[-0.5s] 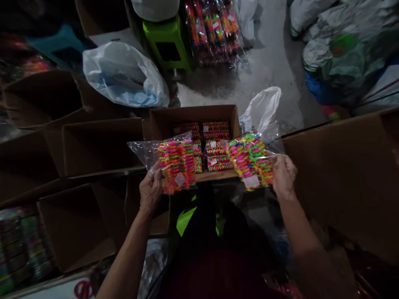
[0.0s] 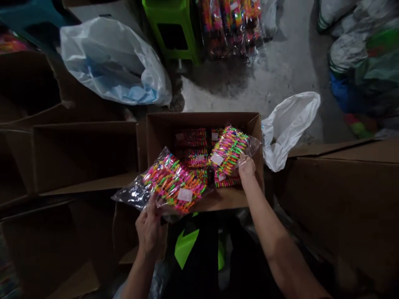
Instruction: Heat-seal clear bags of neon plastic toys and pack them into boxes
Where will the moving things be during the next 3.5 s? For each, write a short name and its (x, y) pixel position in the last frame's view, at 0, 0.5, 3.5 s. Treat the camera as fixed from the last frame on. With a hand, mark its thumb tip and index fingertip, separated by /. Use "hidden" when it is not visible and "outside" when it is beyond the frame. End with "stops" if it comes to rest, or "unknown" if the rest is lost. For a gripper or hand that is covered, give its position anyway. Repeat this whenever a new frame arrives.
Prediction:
clear bag of neon toys: (181, 180) (183, 166) hidden
right hand: (248, 151)/(245, 156) (237, 145)/(235, 145) outside

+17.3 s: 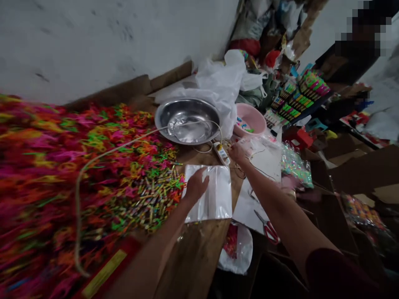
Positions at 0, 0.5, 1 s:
white power cord with plug: (140, 138) (175, 126) (175, 125)
right hand: (230, 149)/(231, 150) (218, 146)/(221, 146) (219, 146)/(220, 147)

